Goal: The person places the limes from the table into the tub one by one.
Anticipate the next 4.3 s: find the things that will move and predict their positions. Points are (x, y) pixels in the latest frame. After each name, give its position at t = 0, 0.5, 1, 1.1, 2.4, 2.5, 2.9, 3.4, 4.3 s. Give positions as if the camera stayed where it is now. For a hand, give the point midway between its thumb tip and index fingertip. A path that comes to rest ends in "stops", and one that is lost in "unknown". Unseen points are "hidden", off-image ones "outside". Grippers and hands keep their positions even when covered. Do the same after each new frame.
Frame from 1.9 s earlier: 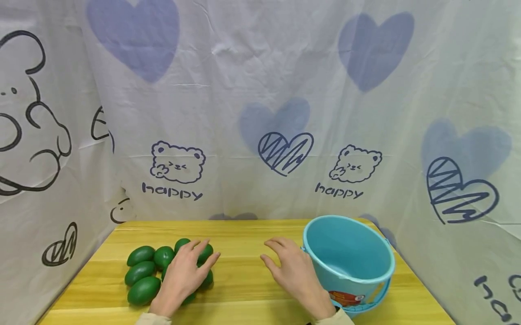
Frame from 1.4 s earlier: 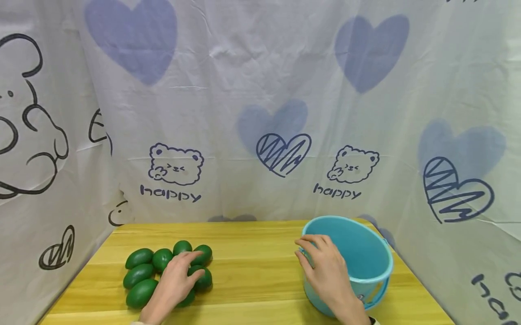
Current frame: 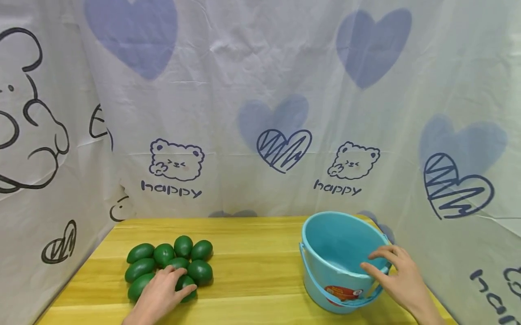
green lime: (186, 289) (187, 288) (189, 289) (190, 288) (218, 251) (223, 249) (242, 243) (265, 240) (296, 233)
left hand: (195, 274) (198, 278) (201, 283) (202, 283) (230, 243) (235, 240) (254, 236) (269, 230) (300, 225)
right hand: (357, 258) (366, 268) stops

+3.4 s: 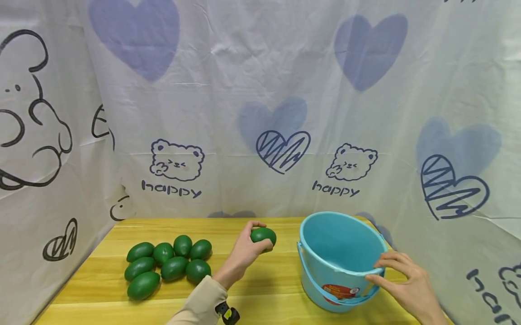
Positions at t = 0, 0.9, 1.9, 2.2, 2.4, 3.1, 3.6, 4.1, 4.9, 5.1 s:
green lime: (263, 237) (294, 230) (312, 236) (312, 237) (312, 236) (320, 249) (328, 262) (328, 262) hidden hidden
left hand: (267, 230) (299, 224) (318, 231) (318, 231) (318, 231) (317, 236) (305, 231) (284, 230) (257, 231) (252, 233)

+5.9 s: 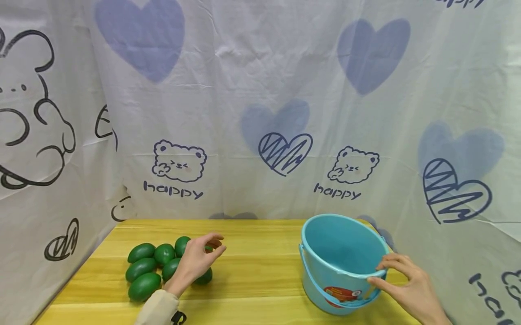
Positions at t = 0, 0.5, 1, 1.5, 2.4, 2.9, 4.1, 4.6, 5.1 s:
green lime: (202, 274) (202, 274) (202, 274) (204, 274) (208, 277) (215, 273) (240, 248) (255, 238) (275, 233)
left hand: (226, 238) (211, 243) (207, 260) (212, 263) (218, 270) (224, 273) (252, 243) (266, 234) (278, 228)

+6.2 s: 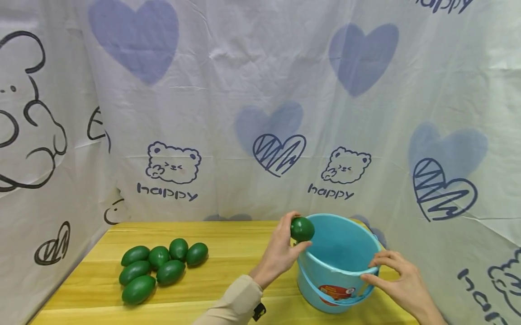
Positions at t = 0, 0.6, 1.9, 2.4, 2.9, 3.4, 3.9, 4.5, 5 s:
green lime: (301, 229) (308, 235) (334, 263) stops
left hand: (303, 226) (309, 229) (308, 229) (309, 231) (294, 232) (271, 238) (240, 234) (210, 239) (206, 246)

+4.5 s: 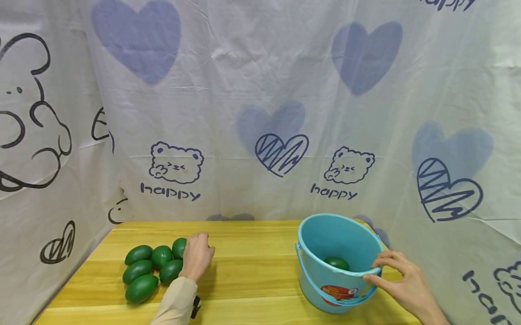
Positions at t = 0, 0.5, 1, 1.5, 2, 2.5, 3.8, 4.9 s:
green lime: (201, 253) (203, 252) (209, 252) (214, 246) (219, 238) (232, 232) (276, 230) (306, 230)
left hand: (213, 239) (208, 245) (211, 243) (218, 240) (225, 231) (240, 225) (282, 224) (307, 227)

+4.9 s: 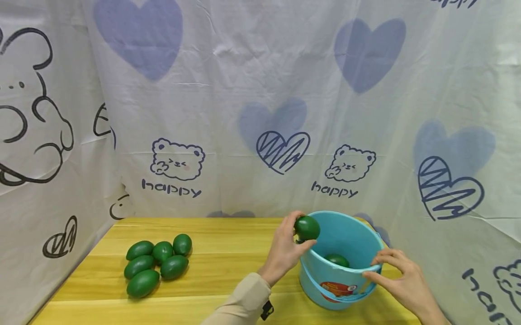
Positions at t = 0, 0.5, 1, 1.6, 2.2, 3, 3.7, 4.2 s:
green lime: (307, 227) (310, 229) (316, 245) hidden hidden hidden hidden hidden
left hand: (307, 225) (310, 225) (310, 226) (310, 228) (295, 225) (248, 231) (212, 240) (185, 254)

